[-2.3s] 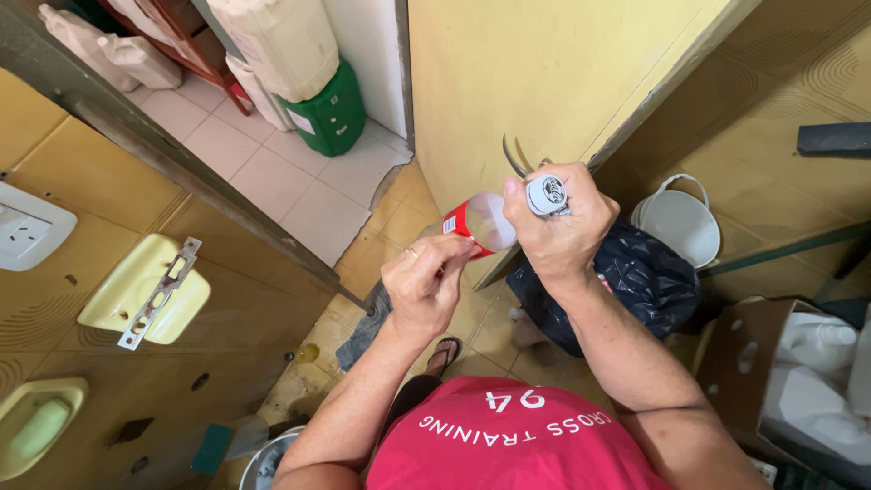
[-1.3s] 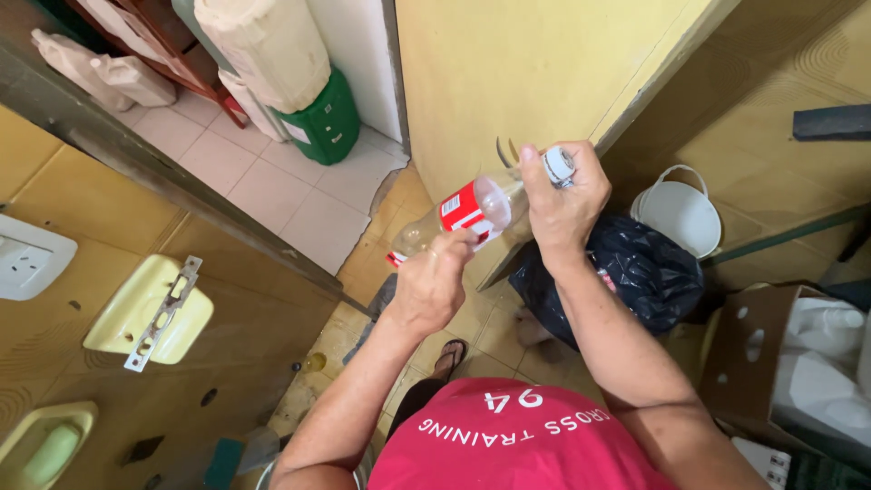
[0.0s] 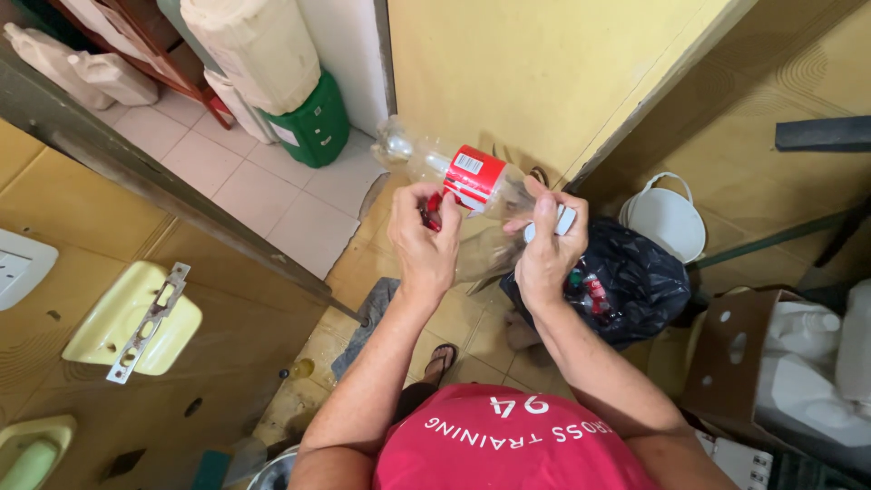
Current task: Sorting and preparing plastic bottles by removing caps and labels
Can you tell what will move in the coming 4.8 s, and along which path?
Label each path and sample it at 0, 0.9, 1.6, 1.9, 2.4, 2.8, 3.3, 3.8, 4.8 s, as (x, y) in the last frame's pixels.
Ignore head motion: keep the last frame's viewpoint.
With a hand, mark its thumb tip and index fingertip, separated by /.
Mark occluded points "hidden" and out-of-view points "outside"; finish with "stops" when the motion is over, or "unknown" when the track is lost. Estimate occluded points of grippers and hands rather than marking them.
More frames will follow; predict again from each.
clear plastic bottle with glue marks: (456, 173) (464, 155) (470, 153) (468, 154) (459, 169) (443, 235) (469, 222) (471, 225) (469, 235)
clear plastic bottle: (483, 255) (495, 247) (487, 242) (489, 246) (468, 263) (499, 287) (530, 278) (532, 275) (525, 268)
red and white bottle label: (472, 178) (479, 161) (482, 159) (481, 160) (477, 176) (432, 210) (451, 222) (448, 207) (439, 213)
white printed bottle cap: (558, 220) (558, 210) (560, 212) (559, 213) (565, 210) (551, 194) (554, 184) (557, 180) (548, 189)
left hand: (450, 193)/(441, 195) (484, 213)/(481, 210) (460, 198)/(458, 196) (478, 201)/(472, 196) (406, 173)/(407, 177) (409, 160)/(406, 161) (441, 231)/(456, 210) (443, 209)/(446, 219) (436, 199)/(441, 211)
right hand: (548, 197)/(547, 196) (553, 187)/(549, 189) (551, 187)/(551, 189) (548, 188)/(549, 192) (563, 180)/(541, 195) (522, 170)/(520, 196) (521, 159)/(530, 199) (516, 165)/(523, 198) (514, 179)/(522, 201)

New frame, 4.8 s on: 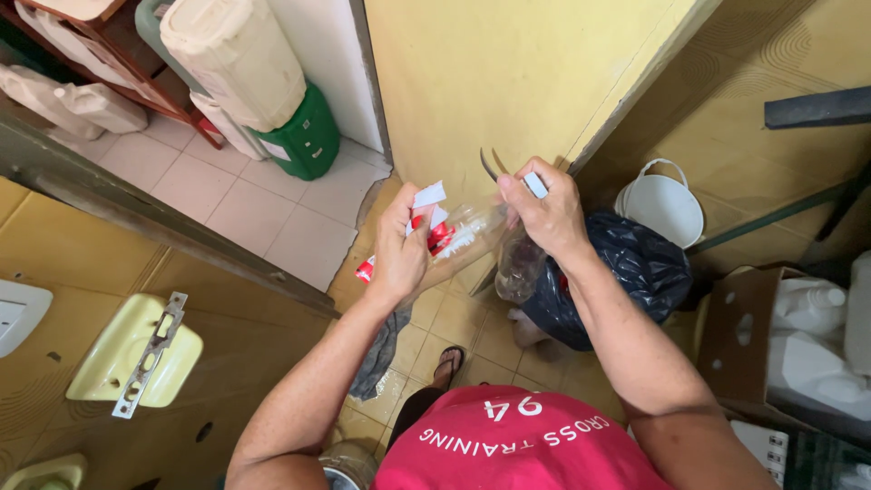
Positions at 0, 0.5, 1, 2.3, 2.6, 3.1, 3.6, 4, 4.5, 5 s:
clear plastic bottle with glue marks: (460, 237) (463, 242) (475, 235) (467, 248) (479, 245) (467, 249) (389, 188) (282, 162) (124, 76) outside
clear plastic bottle: (519, 265) (523, 267) (531, 268) (535, 275) (533, 278) (527, 281) (445, 228) hidden hidden hidden
red and white bottle label: (429, 218) (413, 201) (439, 241) (361, 210) (450, 278) (434, 237) (232, 201) (260, 160) (196, 55) (43, 26)
white printed bottle cap: (535, 185) (551, 189) (556, 191) (567, 199) (560, 204) (544, 210) (449, 150) (306, 129) outside outside
left hand: (425, 204)/(430, 216) (415, 205)/(415, 220) (464, 243)/(427, 245) (394, 213)/(401, 212) (455, 263)/(457, 263) (434, 256)/(422, 250) (238, 181)/(244, 190) (205, 100)/(216, 104) outside outside
right hand: (501, 178)/(511, 199) (512, 179)/(520, 200) (516, 182)/(525, 201) (529, 187)/(536, 206) (526, 194)/(536, 210) (508, 201)/(519, 211) (426, 142)/(430, 141) (286, 137)/(274, 122) outside outside

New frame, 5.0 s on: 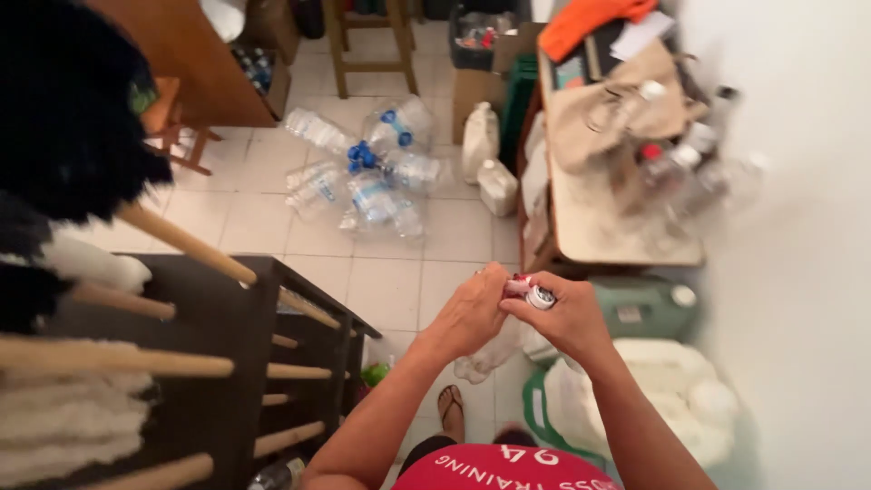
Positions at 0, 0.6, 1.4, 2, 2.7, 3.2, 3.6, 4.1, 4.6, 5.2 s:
clear plastic bottle with glue marks: (493, 347) (468, 104) (488, 39) (521, 20) (516, 53) (512, 78) (513, 95) (539, 154) (556, 295) outside
clear plastic bottle: hidden (495, 118) (507, 68) (515, 37) hidden hidden (528, 113) (528, 171) (529, 250) hidden
red and white bottle label: (519, 284) (470, 97) (489, 44) (503, 42) (503, 42) (503, 42) (503, 42) hidden hidden hidden
white printed bottle cap: (540, 297) (482, 74) (520, 40) (552, 20) (555, 75) (542, 90) (544, 105) (553, 182) (572, 332) outside
left hand: (509, 299)/(502, 291) (458, 79)/(458, 60) outside/(475, 7) (502, 38)/(531, 17) (559, 53)/(573, 47) outside outside (519, 162)/(559, 155) (515, 281)/(542, 316) outside
right hand: (503, 303)/(519, 292) (461, 83)/(464, 76) (505, 40)/(514, 38) (541, 11)/(547, 26) (541, 61)/(556, 65) (532, 83)/(544, 82) (535, 98)/(543, 105) (576, 170)/(558, 188) (575, 310)/(580, 328) outside

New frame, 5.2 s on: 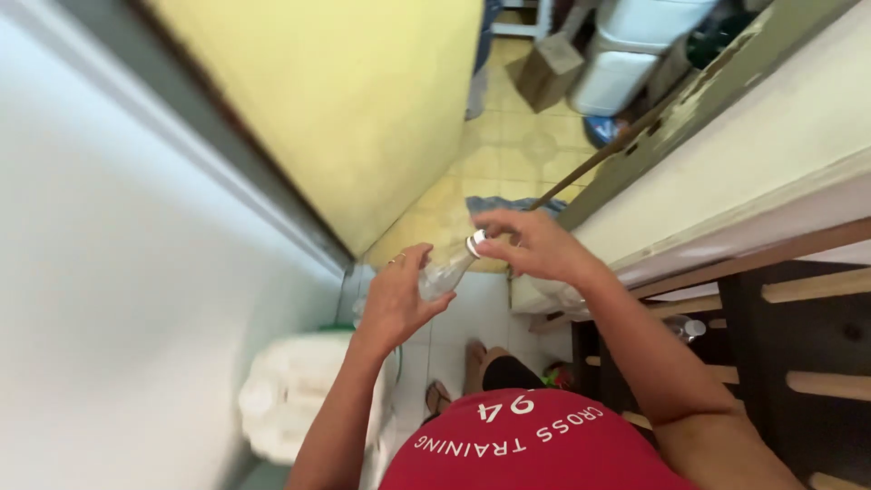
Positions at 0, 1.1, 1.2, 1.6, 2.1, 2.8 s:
clear plastic bottle with glue marks: (438, 274) (581, 71) (589, 64) (627, 76) (670, 28) outside
clear plastic bottle: hidden (610, 44) (621, 42) (659, 57) outside outside
white printed bottle cap: (479, 242) (656, 50) (675, 42) hidden hidden hidden
white printed bottle cap: hidden (611, 54) (627, 49) (671, 64) (719, 18) outside
left hand: (450, 298)/(430, 247) (556, 84)/(598, 72) (567, 77)/(610, 66) (596, 74)/(641, 76) (645, 18)/(681, 26) outside
right hand: (480, 258)/(472, 214) (660, 36)/(662, 42) (673, 30)/(676, 35) (698, 52)/(701, 45) (713, 11)/(717, 25) outside

